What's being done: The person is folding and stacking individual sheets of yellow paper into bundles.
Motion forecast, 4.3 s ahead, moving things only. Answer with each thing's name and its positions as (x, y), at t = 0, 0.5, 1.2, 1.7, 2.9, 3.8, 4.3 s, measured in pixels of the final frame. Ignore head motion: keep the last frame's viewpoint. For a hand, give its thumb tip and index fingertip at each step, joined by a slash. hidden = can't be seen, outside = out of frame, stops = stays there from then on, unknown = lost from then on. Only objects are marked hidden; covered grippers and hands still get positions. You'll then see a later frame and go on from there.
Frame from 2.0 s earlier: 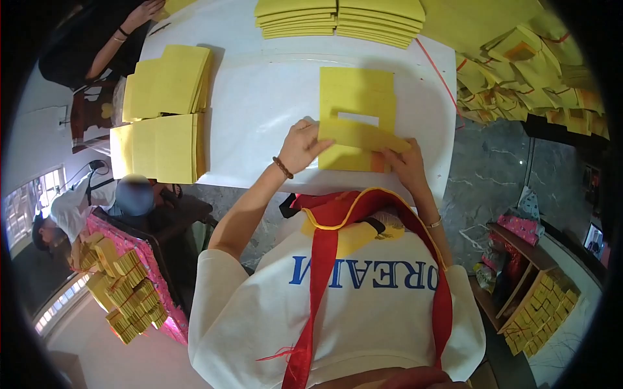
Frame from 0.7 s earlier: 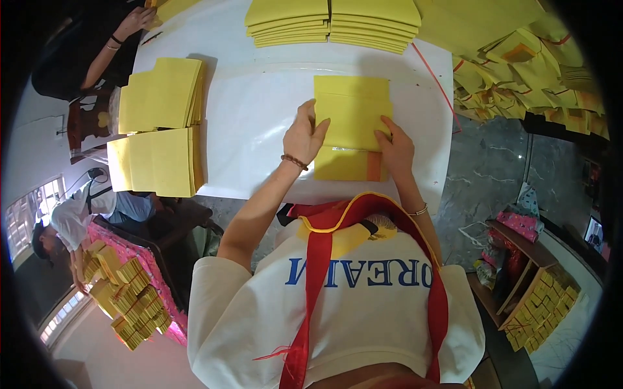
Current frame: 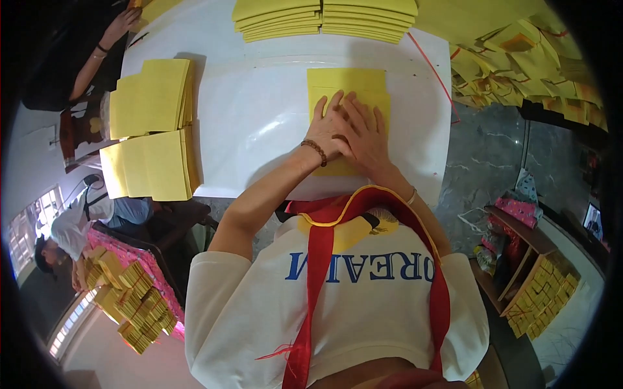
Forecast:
folded yellow paper: (349, 117) (347, 115) (307, 21) outside outside stops
yellow paper with silver foil square: (347, 80) (347, 80) (347, 80) (347, 80) (347, 80) (357, 121) (353, 122)
left hand: (355, 135)/(360, 107) (330, 141)/(341, 116) (272, 45)/(283, 24) (263, 13)/(275, 0) (286, 66)/(282, 36) (309, 151)/(316, 124) (324, 148)/(329, 137)
right hand: (344, 134)/(347, 108) (337, 131)/(342, 107) (416, 124)/(417, 114) (405, 123)/(405, 116) (405, 123)/(405, 115) (386, 127)/(385, 108) (400, 134)/(397, 118)

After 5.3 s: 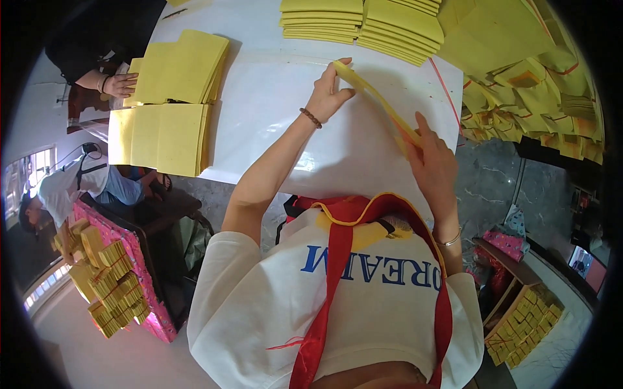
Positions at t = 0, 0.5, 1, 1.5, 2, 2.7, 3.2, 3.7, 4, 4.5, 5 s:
yellow paper with silver foil square: (380, 103) (382, 100) (378, 114) (366, 137) (367, 120) (369, 118) stops
left hand: (350, 94)/(349, 61) (355, 91)/(352, 56) (342, 121)/(359, 107) (344, 152)/(353, 144) (347, 126)/(341, 111) (346, 115)/(334, 95) (383, 144)/(390, 117) (377, 144)/(386, 122) (359, 121)/(363, 98) (342, 152)/(349, 121) (358, 136)/(378, 116)
right hand: (414, 145)/(418, 115) (398, 120)/(409, 92) (402, 120)/(395, 117) (400, 148)/(397, 139) (392, 138)/(394, 132) (389, 135)/(395, 122) (388, 133)/(395, 120) (361, 127)/(368, 103) (362, 123)/(371, 101) (358, 125)/(367, 100) (405, 115)/(408, 96)

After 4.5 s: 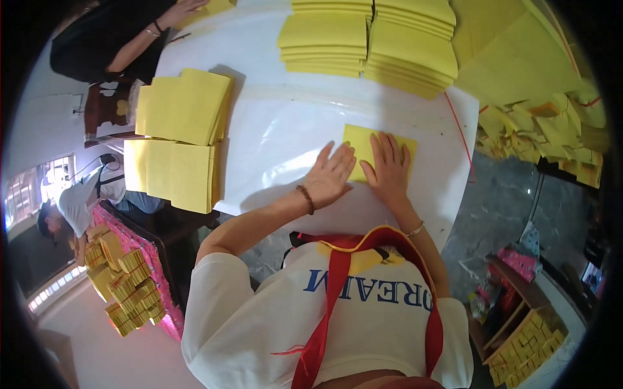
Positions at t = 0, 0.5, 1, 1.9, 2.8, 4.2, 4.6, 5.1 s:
yellow paper with silver foil square: (379, 156) (378, 151) (385, 126) (388, 124) (355, 113) (332, 26) (327, 32) hidden
stack of folded yellow papers: (324, 44) (324, 44) (324, 44) (324, 44) (324, 44) (324, 44) (318, 40) (311, 44)
left hand: (348, 189)/(355, 159) (365, 172)/(385, 153) (346, 133)/(366, 121) (357, 128)/(380, 115) (312, 111)/(297, 81) (298, 31)/(277, 24) (305, 35)/(305, 44) (298, 46)/(301, 43)
right hand: (365, 162)/(374, 137) (414, 151)/(419, 129) (434, 176)/(441, 164) (430, 163)/(423, 147) (398, 151)/(392, 134) (337, 75)/(346, 45) (336, 81)/(348, 52) (342, 87)/(352, 60)

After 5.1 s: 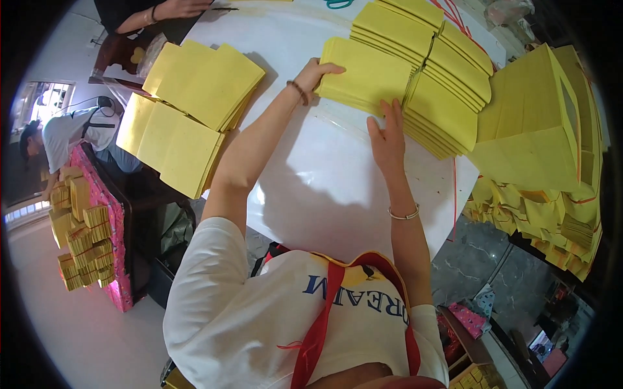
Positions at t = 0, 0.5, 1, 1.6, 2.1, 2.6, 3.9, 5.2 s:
stack of folded yellow papers: (364, 78) (328, 132) (334, 151) (357, 129) (367, 155) (362, 159) (360, 161) (380, 187)
left hand: (341, 69)/(343, 65) (299, 151)/(302, 102) (306, 171)/(307, 119) (323, 158)/(318, 101) (352, 181)/(349, 120) (351, 172)/(348, 126) (344, 165)/(346, 137) (357, 203)/(374, 109)
right hand: (367, 122)/(385, 101) (346, 180)/(362, 135) (347, 188)/(376, 135) (365, 167)/(373, 150) (363, 189)/(377, 146) (388, 168)/(420, 122) (348, 191)/(385, 141) (390, 204)/(417, 167)

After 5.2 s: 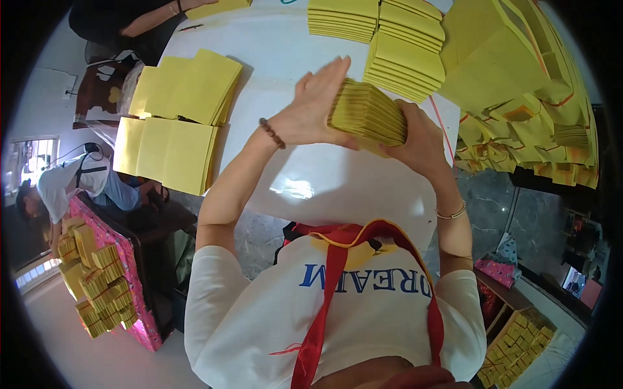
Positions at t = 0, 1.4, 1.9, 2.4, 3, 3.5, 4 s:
stack of folded yellow papers: (368, 115) (358, 134) (365, 125) (368, 126) (361, 126) (358, 125) (355, 125)
left hand: (354, 147)/(343, 60) (337, 144)/(325, 110) (322, 102)/(329, 89) (332, 109)/(332, 95) (331, 109)/(330, 89) (336, 108)/(329, 93) (340, 106)/(324, 96)
right hand: (384, 144)/(397, 105) (373, 152)/(380, 125) (391, 141)/(369, 131) (386, 143)/(367, 135) (382, 142)/(362, 133) (381, 141)/(360, 132) (378, 141)/(357, 133)

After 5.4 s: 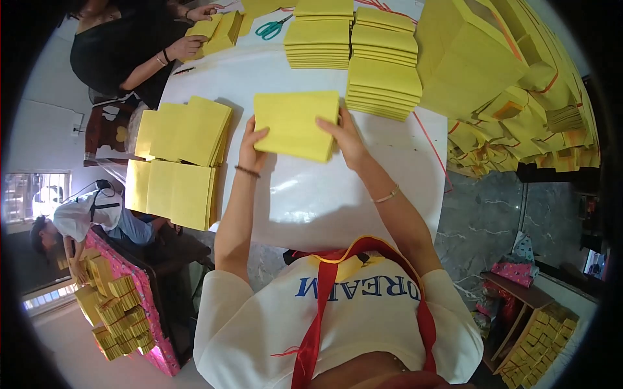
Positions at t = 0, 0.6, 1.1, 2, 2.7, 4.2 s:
stack of folded yellow papers: (296, 125) (304, 77) stops
left hand: (265, 130)/(262, 113) (280, 80)/(283, 77) (285, 76)/(286, 79) (294, 143)/(296, 140) (349, 178)/(353, 174) (464, 54)/(464, 16)
right hand: (319, 122)/(330, 105) (391, 170)/(393, 159) (412, 183)/(416, 177) (410, 180)/(413, 175) (410, 178)/(412, 174) (547, 128)/(545, 110)

